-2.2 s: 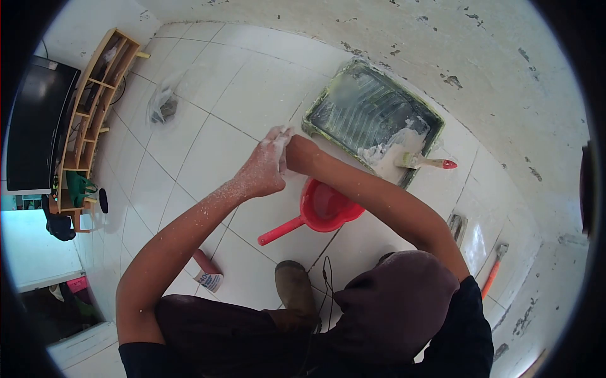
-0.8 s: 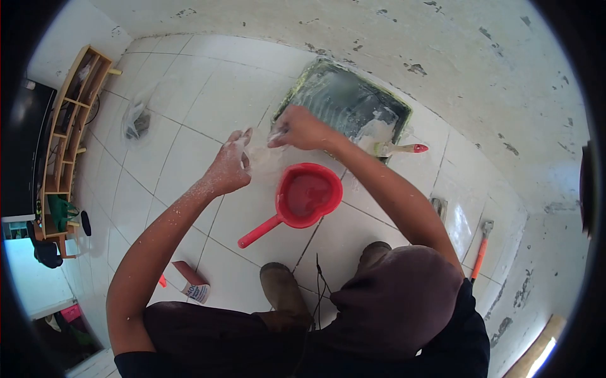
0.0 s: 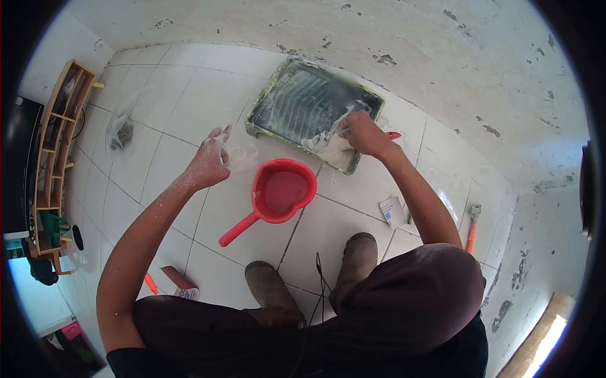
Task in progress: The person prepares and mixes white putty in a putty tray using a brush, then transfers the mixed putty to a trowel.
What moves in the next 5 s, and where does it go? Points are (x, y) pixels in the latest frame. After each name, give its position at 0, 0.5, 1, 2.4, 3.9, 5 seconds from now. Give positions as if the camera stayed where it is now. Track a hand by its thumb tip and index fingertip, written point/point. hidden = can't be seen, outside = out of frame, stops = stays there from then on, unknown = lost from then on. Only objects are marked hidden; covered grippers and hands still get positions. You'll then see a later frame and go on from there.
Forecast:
left hand: (221, 162)/(226, 126) (219, 166)/(224, 128) (218, 167)/(224, 131) (224, 173)/(234, 134) (216, 174)/(223, 137) (215, 167)/(221, 131)
right hand: (346, 136)/(342, 132) (350, 142)/(346, 134) (354, 142)/(347, 136) (246, 153)/(242, 153) (263, 140)/(270, 129) (347, 151)/(340, 143)

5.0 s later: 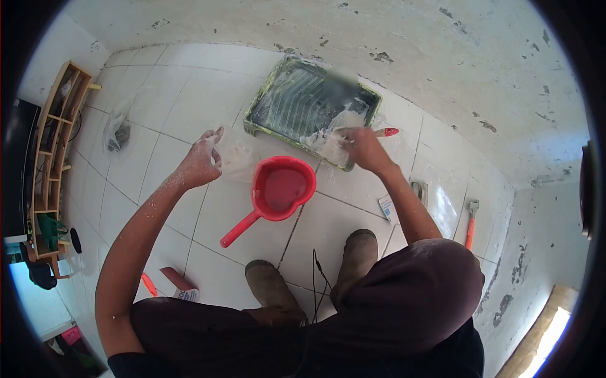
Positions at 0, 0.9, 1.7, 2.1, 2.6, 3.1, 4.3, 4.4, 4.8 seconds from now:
paintbrush with red-tipped handle: (370, 135) (369, 135) (357, 128) (349, 145) (347, 140) (354, 133) (351, 135) (346, 135) (351, 129)
left hand: (214, 165)/(219, 129) (247, 129)/(248, 120) (282, 140)/(278, 139) (280, 136)/(280, 138) stops
right hand: (346, 147)/(339, 139) (347, 143)/(341, 132) (355, 129)/(360, 129) (349, 148)/(353, 148) (348, 138)/(354, 141) (350, 136)/(355, 137) (349, 137)/(356, 139) (344, 137)/(351, 139) (351, 135)/(352, 133)

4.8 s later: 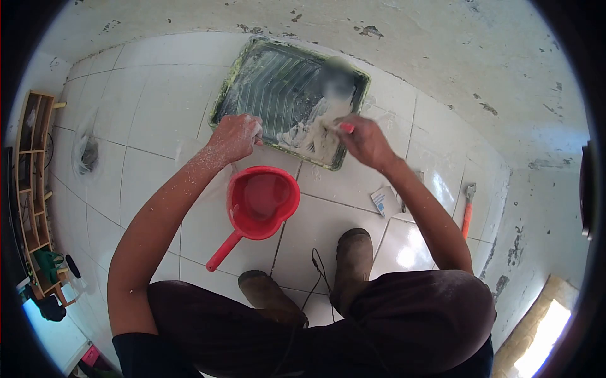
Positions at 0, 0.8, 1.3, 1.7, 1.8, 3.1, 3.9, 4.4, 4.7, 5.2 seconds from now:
paintbrush with red-tipped handle: (337, 126) (324, 148) (327, 143) (336, 132) (333, 134) (341, 131) (335, 132) (332, 139) (334, 137) (331, 141)
right hand: (338, 133)/(338, 130) (329, 152)/(326, 144) (328, 143)/(335, 143) (330, 137)/(336, 138) (331, 137)/(338, 138) (336, 137)/(344, 140) (333, 145)/(336, 139) (330, 139)/(337, 141) (335, 132)/(341, 136) (331, 146)/(334, 142)

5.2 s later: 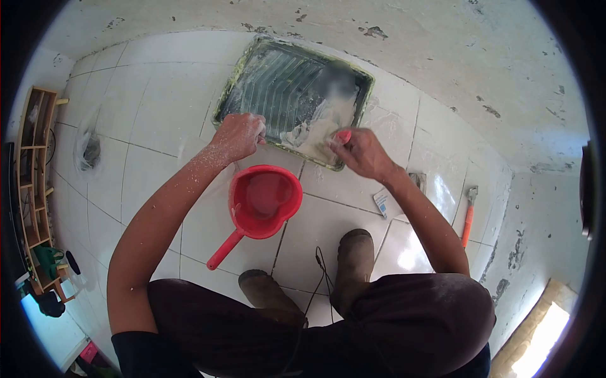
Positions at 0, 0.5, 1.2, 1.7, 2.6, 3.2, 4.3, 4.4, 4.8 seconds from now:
paintbrush with red-tipped handle: (334, 141) (332, 143) (334, 141) (342, 136) (341, 135) (351, 129) (348, 127) (347, 133) (334, 152)
right hand: (334, 145)/(338, 142) (333, 150)/(331, 143) (334, 142)/(340, 140) (337, 138)/(344, 140) (341, 135)/(347, 136) (349, 128)/(356, 134) (345, 125)/(351, 136) (345, 128)/(354, 137) (336, 151)/(339, 150)

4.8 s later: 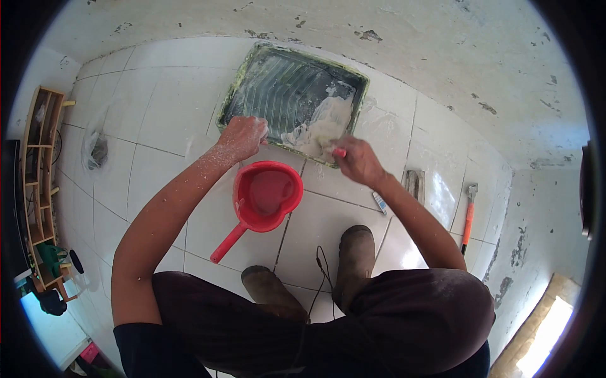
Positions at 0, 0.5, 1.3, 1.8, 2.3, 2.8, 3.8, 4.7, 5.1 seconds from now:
paintbrush with red-tipped handle: (331, 148) (331, 143) (347, 135) (326, 139) (337, 154) (334, 146) (340, 150) (343, 170) (343, 170)
left hand: (258, 139)/(257, 140) (256, 139)/(256, 140) (254, 159)/(250, 150) (241, 158)/(244, 141) (242, 160)/(246, 140) (258, 154)/(266, 132) (316, 170)/(330, 135) (326, 176)/(338, 163) (341, 140)/(356, 130)
right hand: (333, 148)/(336, 147) (336, 149)/(332, 144) (338, 132)/(348, 139) (316, 141)/(324, 143) (329, 151)/(337, 151) (325, 145)/(334, 144) (333, 151)/(339, 151) (423, 189)/(430, 189) (433, 185)/(431, 187)

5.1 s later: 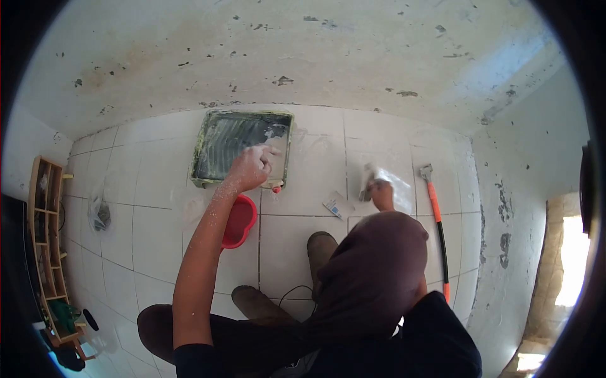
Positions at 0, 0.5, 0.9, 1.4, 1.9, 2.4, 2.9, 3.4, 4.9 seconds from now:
rectangular metal trowel: (370, 182) (362, 128) (351, 142) (364, 164) (354, 179) (359, 174) (357, 190) (321, 148) (229, 150)
left hand: (264, 163)/(275, 153) (316, 144)/(314, 140) (339, 161)/(335, 150) (342, 178)/(340, 161) (335, 184)/(336, 169) (335, 173)/(336, 162) (338, 168)/(339, 174) (308, 152)/(315, 146) (216, 158)/(225, 147)
right hand: (369, 177)/(371, 180) (371, 136)/(362, 128) (363, 146)/(351, 137) (354, 163)/(393, 131) (378, 158)/(374, 163) (371, 173)/(382, 152) (377, 172)/(375, 176) (352, 156)/(344, 159) (270, 175)/(272, 159)

